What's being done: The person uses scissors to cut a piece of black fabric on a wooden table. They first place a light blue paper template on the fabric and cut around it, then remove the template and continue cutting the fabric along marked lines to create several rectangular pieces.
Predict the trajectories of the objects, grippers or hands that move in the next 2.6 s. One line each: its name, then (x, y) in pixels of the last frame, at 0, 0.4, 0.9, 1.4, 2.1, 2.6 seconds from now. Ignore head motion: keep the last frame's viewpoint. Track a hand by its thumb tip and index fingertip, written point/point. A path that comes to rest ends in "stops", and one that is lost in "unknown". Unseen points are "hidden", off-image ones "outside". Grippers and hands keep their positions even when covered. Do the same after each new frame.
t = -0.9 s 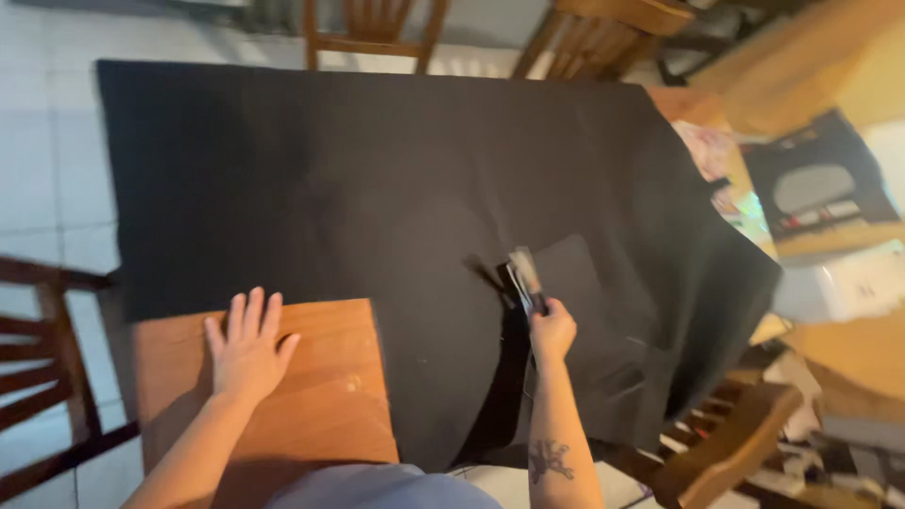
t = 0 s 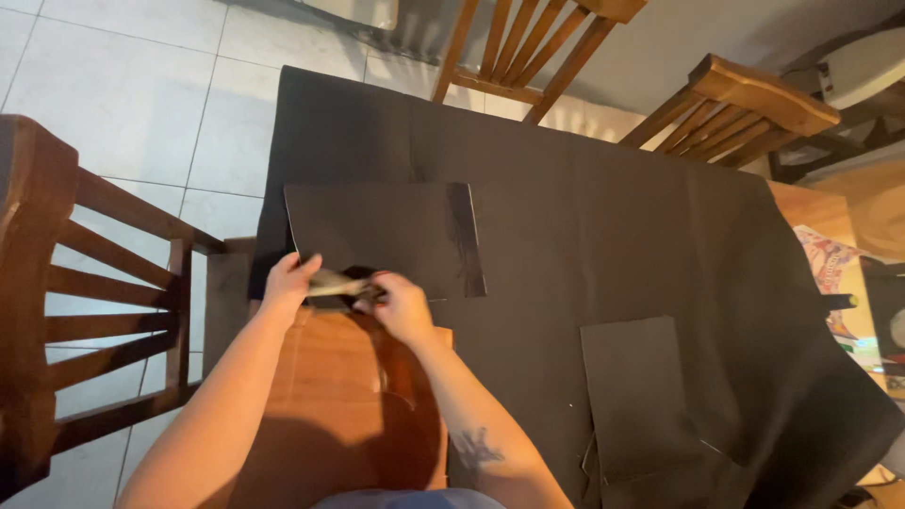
black-handled scissors: (353, 288) (476, 255) (457, 260) (454, 265) (451, 268) (466, 342)
black rectangular piece with a glossy edge strip: (385, 240) (374, 245) (362, 248) stops
left hand: (317, 257)/(312, 255) (294, 252)/(283, 245) (278, 244)/(265, 242) (273, 258)/(261, 257) (272, 256)/(258, 259) (363, 277)/(355, 256)
right hand: (382, 302)/(376, 282) (460, 287)/(478, 279) (443, 294)/(462, 285) (444, 299)/(456, 293) (440, 302)/(456, 292) (443, 358)/(453, 370)

